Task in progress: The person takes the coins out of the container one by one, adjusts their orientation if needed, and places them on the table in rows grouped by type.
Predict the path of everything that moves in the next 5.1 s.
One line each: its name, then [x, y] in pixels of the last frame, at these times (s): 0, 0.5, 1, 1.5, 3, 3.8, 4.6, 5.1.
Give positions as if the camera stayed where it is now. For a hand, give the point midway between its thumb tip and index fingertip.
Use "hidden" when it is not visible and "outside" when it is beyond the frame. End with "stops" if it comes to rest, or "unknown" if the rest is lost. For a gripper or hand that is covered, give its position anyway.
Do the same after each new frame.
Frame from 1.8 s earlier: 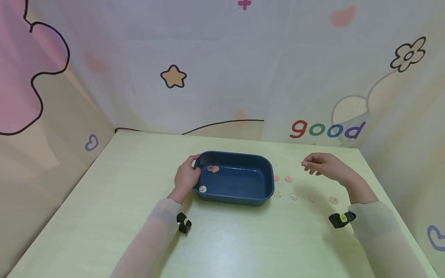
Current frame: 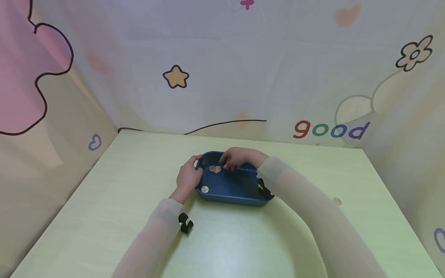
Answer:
copper coin: [218, 169] [218, 169] [216, 173] [217, 176] [264, 152] [299, 167] [309, 179] [310, 182]
right hand: [225, 164] [222, 168] [219, 170] [220, 173] [265, 151] [298, 163] [307, 175] [309, 178]

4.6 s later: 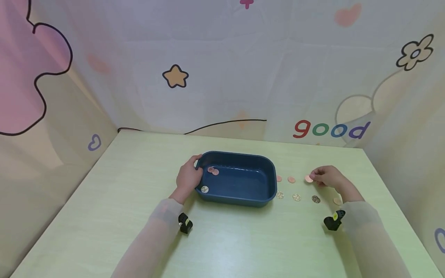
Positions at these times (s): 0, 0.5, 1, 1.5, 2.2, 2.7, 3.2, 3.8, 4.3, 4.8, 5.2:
right hand: [308, 175] [309, 178] [309, 177] [309, 176] [302, 160] [276, 149] [244, 157] [225, 165] [219, 168] [218, 171] [217, 172]

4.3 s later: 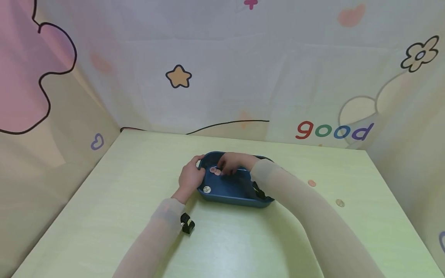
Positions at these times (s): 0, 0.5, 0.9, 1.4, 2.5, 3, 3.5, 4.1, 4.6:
copper coin: [218, 172] [216, 174] [217, 175] [220, 177] [241, 158] [271, 160] [295, 168] [312, 173] [328, 179]
right hand: [222, 168] [220, 172] [219, 172] [221, 174] [244, 154] [270, 158] [294, 165] [311, 169] [326, 175]

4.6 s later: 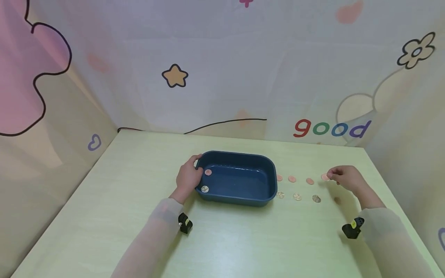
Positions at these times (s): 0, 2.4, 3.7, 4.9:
right hand: [324, 173] [327, 168] [252, 156] [215, 168]

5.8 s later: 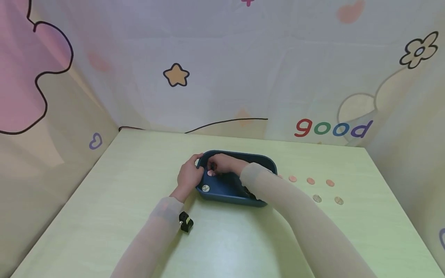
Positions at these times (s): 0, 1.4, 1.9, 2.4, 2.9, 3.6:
copper coin: [211, 173] [213, 169] [227, 164] [247, 161] [273, 158] [306, 165]
right hand: [213, 170] [218, 164] [231, 161] [249, 158] [273, 156] [305, 161]

